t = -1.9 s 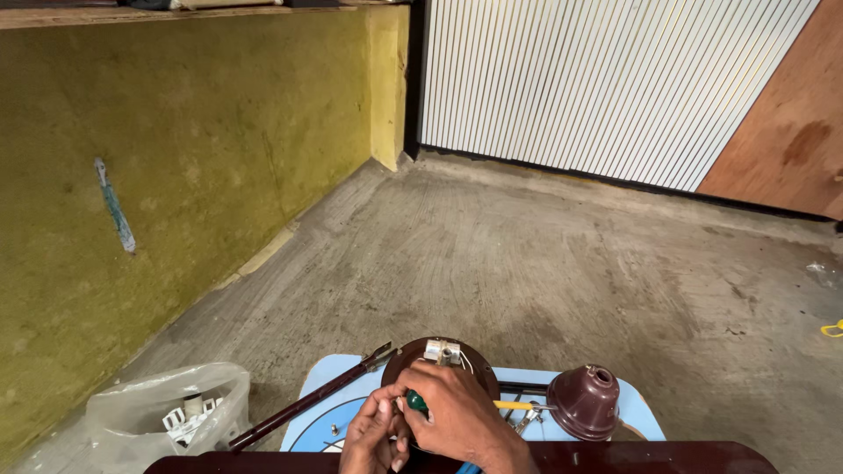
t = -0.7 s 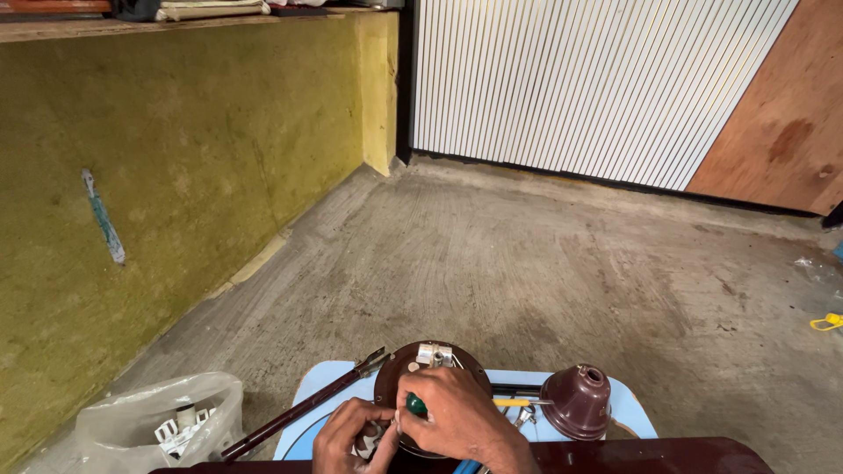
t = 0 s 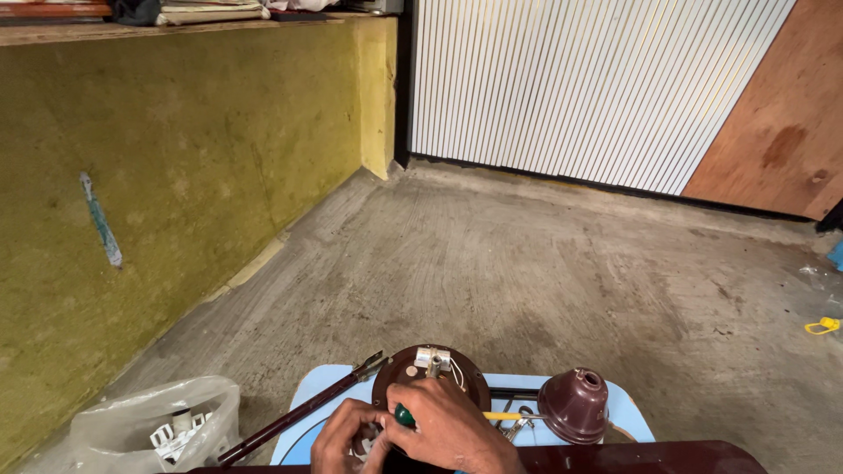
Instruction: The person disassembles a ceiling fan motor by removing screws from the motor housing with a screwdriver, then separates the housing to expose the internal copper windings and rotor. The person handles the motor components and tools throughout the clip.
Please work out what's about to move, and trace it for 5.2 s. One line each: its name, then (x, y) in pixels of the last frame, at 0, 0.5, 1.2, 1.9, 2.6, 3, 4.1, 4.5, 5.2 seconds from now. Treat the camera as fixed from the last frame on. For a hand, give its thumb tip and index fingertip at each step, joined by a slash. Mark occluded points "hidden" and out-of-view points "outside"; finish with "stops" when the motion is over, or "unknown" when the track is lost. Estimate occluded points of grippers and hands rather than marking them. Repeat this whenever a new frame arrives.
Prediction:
green-handled screwdriver with yellow shaft: (482, 416) (492, 414) (486, 373) (499, 361) (522, 411) (526, 408) (443, 393) stops
small metal screw: (388, 414) (382, 408) (334, 416) hidden hidden hidden hidden hidden hidden
left hand: (394, 427)/(384, 418) (379, 416)/(375, 407) (334, 418)/(328, 411) (339, 430)/(332, 421) (405, 382)/(405, 359) (386, 386)/(384, 374) (417, 451)/(419, 425) (421, 451)/(418, 433) (424, 452)/(421, 438)
right hand: (388, 423)/(402, 417) (392, 405)/(395, 405) (450, 367)/(454, 362) (462, 351)/(471, 348) (443, 388)/(448, 368) (438, 378)/(444, 361) (455, 371)/(434, 354) (451, 366)/(437, 347) (441, 356)/(432, 343)

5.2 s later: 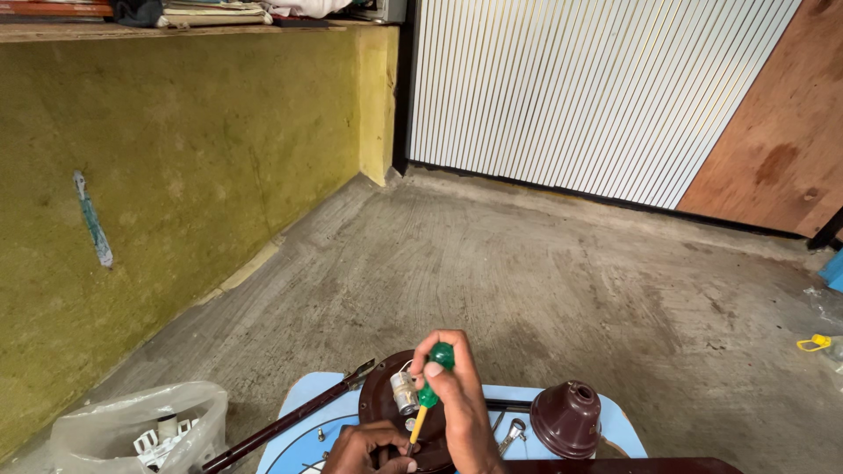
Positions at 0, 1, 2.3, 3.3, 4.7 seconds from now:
right hand: (429, 366)/(420, 352) (433, 356)/(426, 359) (425, 349)/(423, 382) (413, 358)/(415, 345) (428, 365)/(414, 346)

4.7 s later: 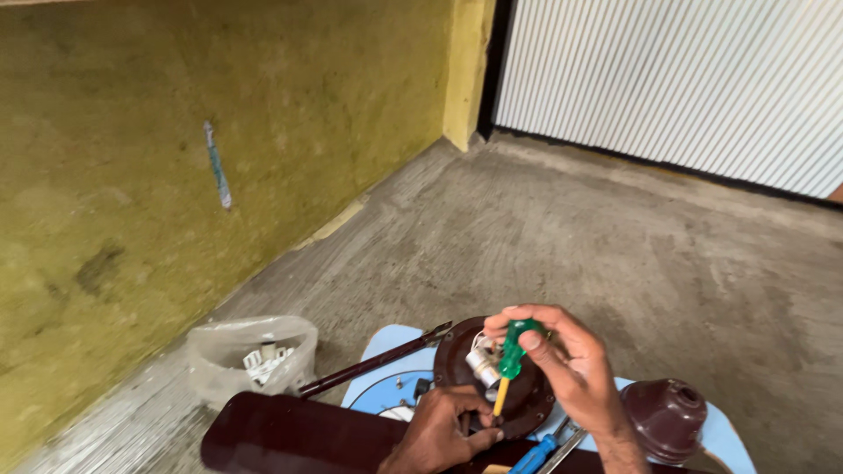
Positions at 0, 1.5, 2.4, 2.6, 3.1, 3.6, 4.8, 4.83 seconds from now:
green-handled screwdriver with yellow shaft: (507, 375) (519, 375) (524, 375) (522, 374) (516, 373) (521, 368) (588, 389) (589, 389)
left hand: (496, 437)/(489, 422) (491, 441)/(485, 429) (491, 436)/(475, 427) (496, 445)/(476, 419) (475, 436)/(477, 423) (485, 440)/(483, 415) stops
right hand: (525, 337)/(509, 316) (544, 338)/(542, 309) (528, 334)/(530, 296) (532, 335)/(525, 304) (534, 351)/(538, 288) (535, 338)/(561, 272) (571, 304)/(554, 288) (571, 305)/(554, 288)

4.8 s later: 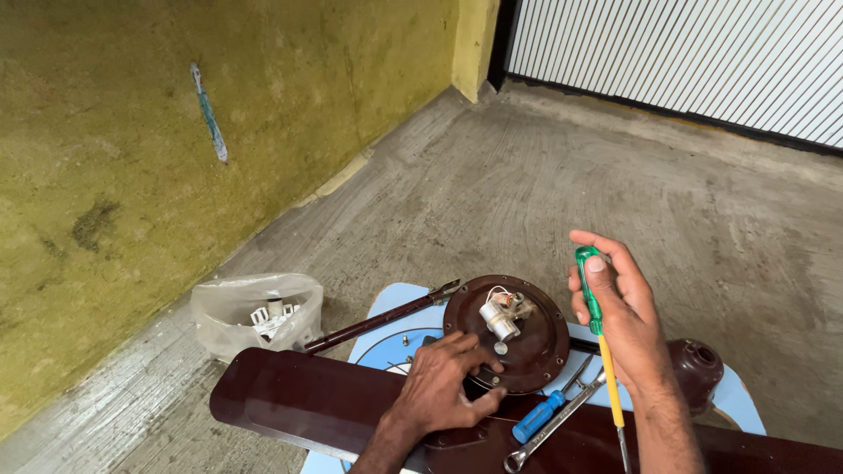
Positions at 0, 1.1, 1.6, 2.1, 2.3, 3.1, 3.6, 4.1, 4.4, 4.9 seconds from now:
green-handled screwdriver with yellow shaft: (603, 345) (598, 345) (599, 344) (599, 348) (597, 348) (597, 346) (503, 335) (485, 332) (490, 333) (591, 347)
small metal screw: (495, 381) (492, 377) (491, 378) (489, 376) (488, 375) (485, 373) (457, 317) (454, 324) (427, 305) (394, 328)
left hand: (494, 394)/(488, 373) (497, 382)/(476, 377) (490, 386)/(482, 377) (498, 376)/(479, 375) (503, 379)/(479, 374) (494, 382)/(482, 371) (446, 311)/(459, 314) (456, 333)/(457, 318) (427, 315)/(426, 305) (393, 327)/(390, 320)
right hand: (590, 258)/(571, 240) (582, 261)/(566, 241) (581, 261)/(565, 241) (579, 264)/(561, 245) (577, 264)/(557, 248) (577, 265)/(559, 248) (465, 335)/(472, 312) (454, 326)/(460, 313) (456, 328)/(460, 319) (529, 311)/(529, 302)

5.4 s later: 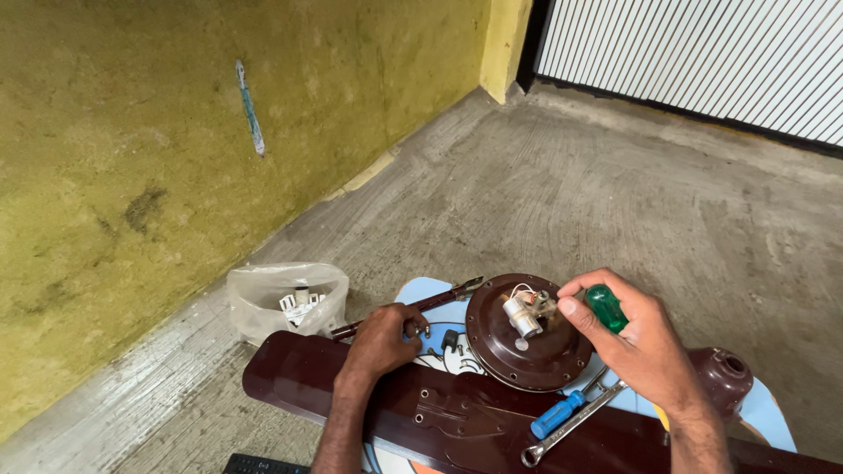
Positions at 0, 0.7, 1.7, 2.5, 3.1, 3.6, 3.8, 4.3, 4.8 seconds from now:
green-handled screwdriver with yellow shaft: (628, 345) (636, 348) (686, 336) (669, 325) (661, 372) (653, 385) (653, 381) (645, 384) (657, 381)
small blue-handled screwdriver: (568, 407) (568, 407) hidden (566, 404) (527, 417) stops
left hand: (415, 345)/(422, 326) (432, 345)/(429, 336) (599, 451)/(579, 407) (553, 422)/(547, 391) (509, 395)/(496, 365) (479, 314)/(467, 299) (488, 331)/(468, 306) (512, 400)/(468, 298) (473, 333)/(463, 289)
right hand: (564, 303)/(562, 301) (569, 299)/(569, 297) (694, 266)/(690, 295) (703, 268)/(695, 285) (604, 294)/(613, 305) (584, 322)/(605, 336) (592, 317)/(599, 319) (584, 317)/(597, 322) (593, 315)/(601, 331)

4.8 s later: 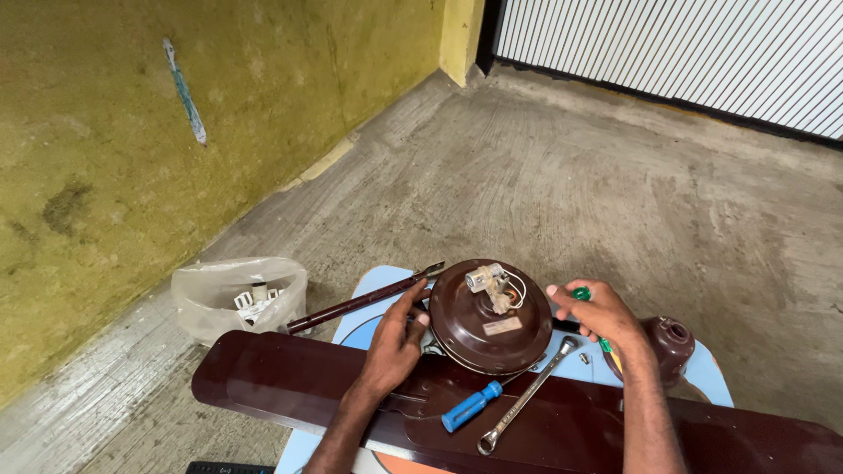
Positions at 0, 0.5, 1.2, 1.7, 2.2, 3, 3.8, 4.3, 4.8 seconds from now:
green-handled screwdriver with yellow shaft: (611, 353) (599, 356) (603, 355) (611, 313) (546, 340) (639, 430) (626, 420) (625, 421) (625, 429)
left hand: (433, 320)/(422, 276) (461, 380)/(430, 282) (461, 380)/(433, 286) (434, 324)/(429, 282) (460, 371)/(436, 291) (463, 383)/(438, 288) stops
right hand: (550, 294)/(559, 309) (535, 293)/(549, 310) (536, 294)/(556, 314) (697, 254)/(677, 293) (555, 340)/(560, 332) (641, 446)/(653, 431) (631, 439)/(636, 416) (627, 437)/(639, 428) (618, 443)/(622, 418)

